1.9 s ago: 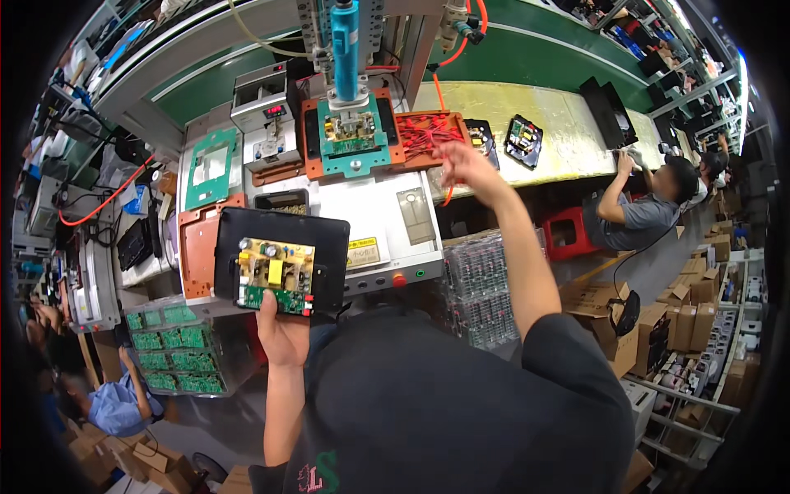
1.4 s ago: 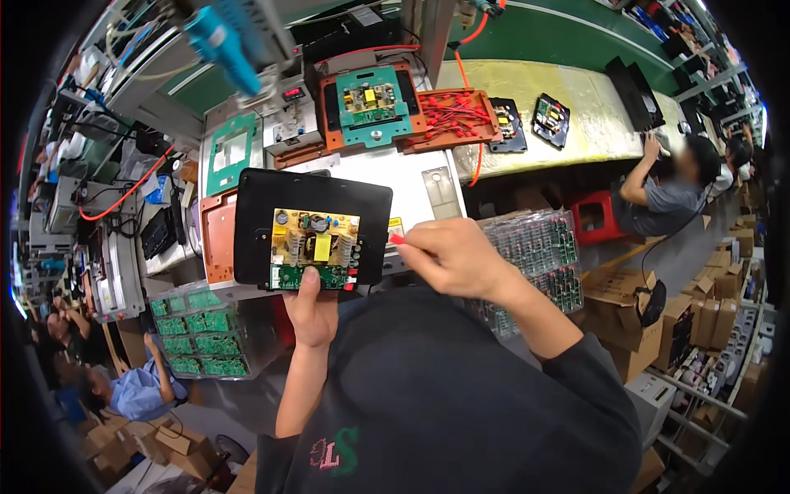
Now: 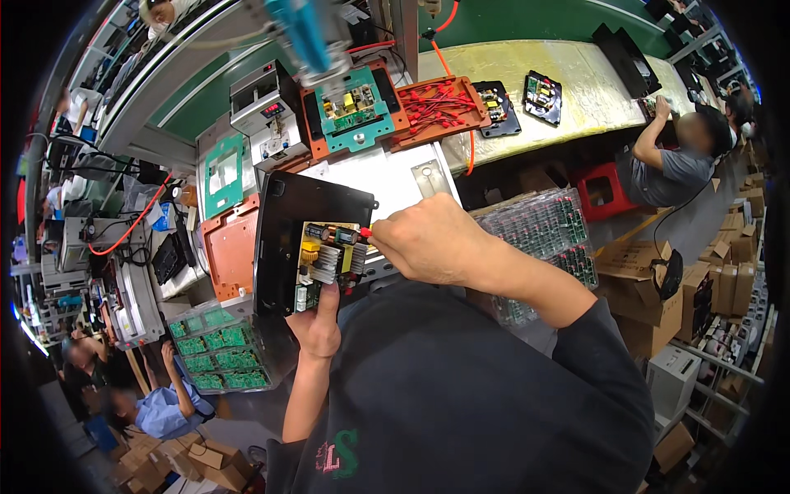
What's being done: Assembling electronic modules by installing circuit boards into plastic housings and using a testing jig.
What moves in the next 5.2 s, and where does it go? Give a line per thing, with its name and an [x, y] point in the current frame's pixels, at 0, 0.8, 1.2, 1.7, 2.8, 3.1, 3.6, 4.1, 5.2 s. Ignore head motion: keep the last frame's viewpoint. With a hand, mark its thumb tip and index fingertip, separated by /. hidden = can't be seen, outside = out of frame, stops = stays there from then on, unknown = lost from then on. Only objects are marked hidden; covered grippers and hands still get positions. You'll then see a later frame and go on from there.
black housing with circuit boards: [314, 247] [337, 232] [460, 222] [578, 85] stops
red jumper wire: [367, 232] [384, 225] [512, 222] hidden hidden hidden hidden hidden hidden
left hand: [330, 281]/[305, 251] [353, 272]/[336, 243] [447, 228]/[445, 224] [356, 283]/[365, 257] [232, 261]/[227, 261] [228, 258]/[226, 259] [228, 257]/[226, 259] [235, 261]/[226, 259] [236, 259]/[226, 257]
right hand: [378, 242]/[401, 240] [387, 238]/[406, 235] [510, 240]/[502, 222] [607, 140]/[598, 135] [490, 309]/[489, 304] [476, 316]/[476, 311] [457, 327]/[457, 323] [446, 321]/[445, 317] [416, 331]/[418, 328]

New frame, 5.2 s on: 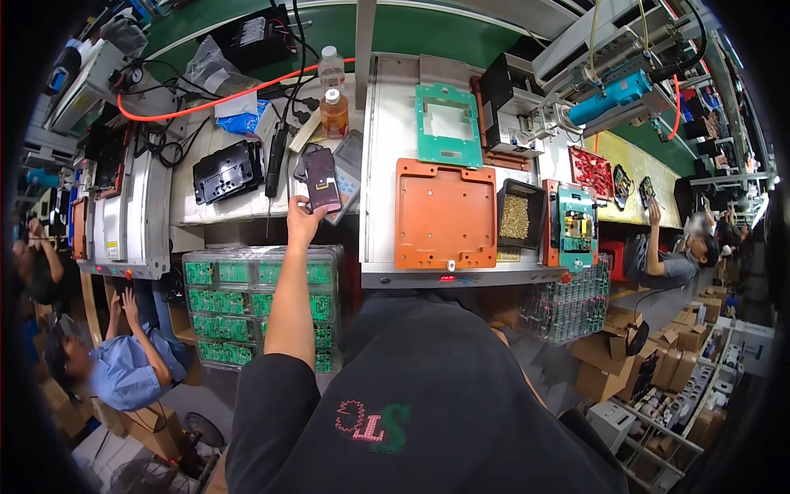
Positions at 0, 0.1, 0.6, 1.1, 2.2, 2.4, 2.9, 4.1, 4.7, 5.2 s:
right hand: [484, 334]/[483, 331] [485, 332]/[484, 330] [482, 322]/[482, 325] [483, 322]/[482, 323] [480, 322]/[482, 322] [481, 322]/[483, 321] [481, 318]/[483, 318] [483, 313]/[487, 313] stops

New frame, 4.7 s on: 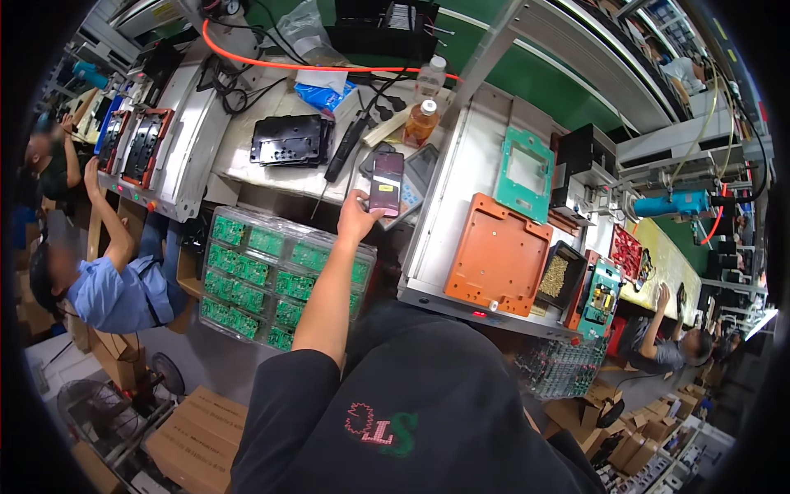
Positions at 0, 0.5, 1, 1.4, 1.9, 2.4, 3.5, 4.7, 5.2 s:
left hand: [383, 213]/[364, 199] [384, 214]/[366, 201] [382, 213]/[365, 198] [376, 212]/[359, 198] [374, 212]/[357, 198] [375, 211]/[359, 197] [376, 212]/[361, 198] [337, 183]/[328, 171] [260, 145]/[268, 125]
right hand: [487, 348]/[490, 349] [485, 348]/[488, 349] [478, 352]/[482, 352] [472, 352]/[477, 352] [466, 354]/[469, 352] [473, 351]/[477, 351] [487, 352]/[490, 352] [472, 356]/[477, 355] [462, 369]/[467, 367]

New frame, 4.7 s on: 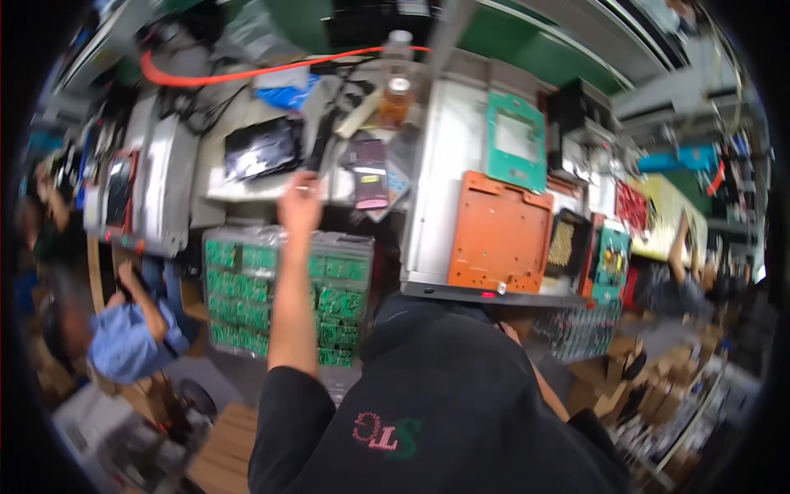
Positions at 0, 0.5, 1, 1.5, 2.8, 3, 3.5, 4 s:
black plastic housing: [263, 148] [266, 151] [527, 247] [470, 217] [503, 234] stops
narrow green circuit board: hidden hidden hidden hidden [526, 314] [515, 254] [503, 263] [507, 263]
left hand: [316, 186]/[304, 175] [228, 167]/[230, 145] [471, 276]/[498, 256] [432, 226]/[440, 206] [508, 307]/[510, 300] [491, 258]/[498, 249] [483, 270]/[494, 258] [480, 273]/[490, 251]
right hand: [491, 329]/[495, 327] [483, 344]/[487, 340] [485, 332]/[485, 328] [585, 335]/[585, 332] [542, 302]/[527, 300] [524, 260]/[517, 247] [517, 272]/[517, 258] [529, 248]/[534, 225]

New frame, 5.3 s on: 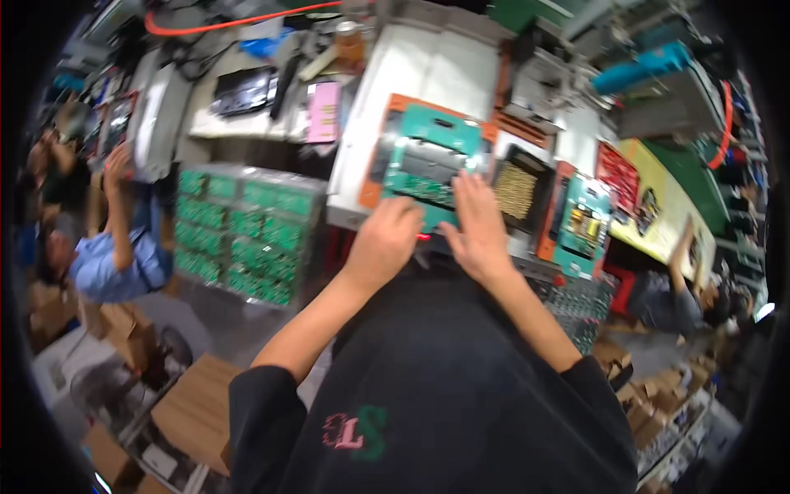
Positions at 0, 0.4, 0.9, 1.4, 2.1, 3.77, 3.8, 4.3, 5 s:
green jig cover plate: [431, 163] [431, 157] [456, 83] stops
yellow power circuit board: hidden hidden [194, 177] [242, 155] [434, 160] [458, 77] stops
green jig cover plate: [584, 226] [584, 226] [584, 226] [584, 226] [584, 226] [608, 193] [612, 173] [595, 128] [609, 141]
black housing with circuit boards: [584, 227] [584, 227] [584, 227] [584, 227] [584, 227] [584, 227] [584, 227] [584, 227] [525, 247]
left hand: [420, 224]/[418, 211] [421, 218]/[426, 206] [212, 184]/[195, 173] [224, 167]/[236, 154] [416, 176]/[426, 152] [441, 238]/[441, 211] [453, 243]/[457, 218] [484, 262]/[481, 244] [537, 271]/[519, 233]
right hand: [444, 224]/[459, 179] [445, 216]/[458, 174] [446, 237]/[438, 218] [401, 227]/[401, 200] [446, 184]/[452, 156] [621, 217]/[633, 205] [633, 191]/[643, 180] [582, 190]/[583, 189] [612, 167]/[612, 167]

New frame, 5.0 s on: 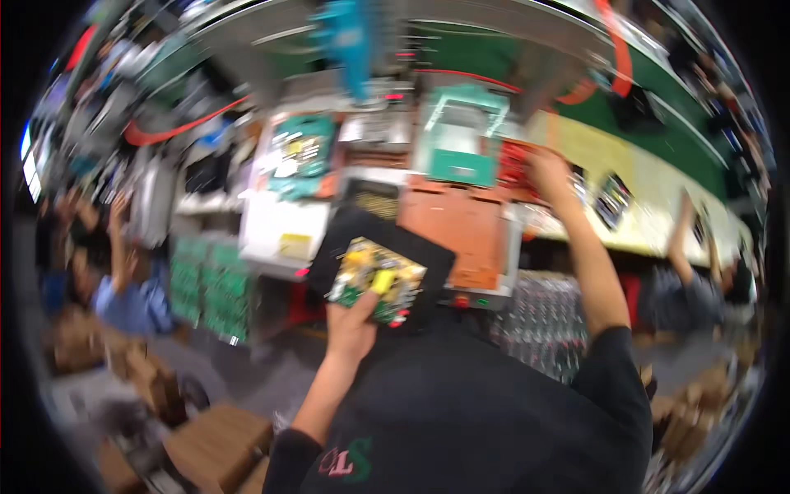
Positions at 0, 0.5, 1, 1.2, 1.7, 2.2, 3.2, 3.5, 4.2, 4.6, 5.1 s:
black housing with circuit boards: [380, 272] [354, 260] [329, 272] [337, 273] [365, 259] [445, 247] [657, 209] [657, 209] [657, 209] [657, 209] hidden
red jumper wire: hidden [538, 122] [377, 257] [384, 258] [427, 253] [497, 260] hidden hidden hidden hidden hidden
black plastic housing: [207, 173] [207, 173] [207, 173] [207, 173] [207, 173] [207, 173] [207, 173] [207, 173] [237, 201] [455, 236] [564, 314]
left hand: [373, 292]/[362, 259] [351, 286]/[336, 255] [345, 302]/[318, 272] [356, 305]/[329, 276] [383, 293]/[350, 261] [451, 268]/[439, 237] [344, 268]/[353, 244] [210, 201]/[205, 181] [227, 235]/[226, 213] [443, 266]/[460, 253] [524, 486]/[511, 467]
right hand: [528, 163]/[530, 162] [539, 151]/[535, 134] [387, 265]/[385, 254] [394, 269]/[392, 255] [435, 263]/[435, 251] [504, 268]/[504, 251] [617, 269]/[613, 260] [568, 324]/[568, 320] [525, 355]/[528, 350] [543, 346]/[544, 339] [560, 359]/[561, 356]

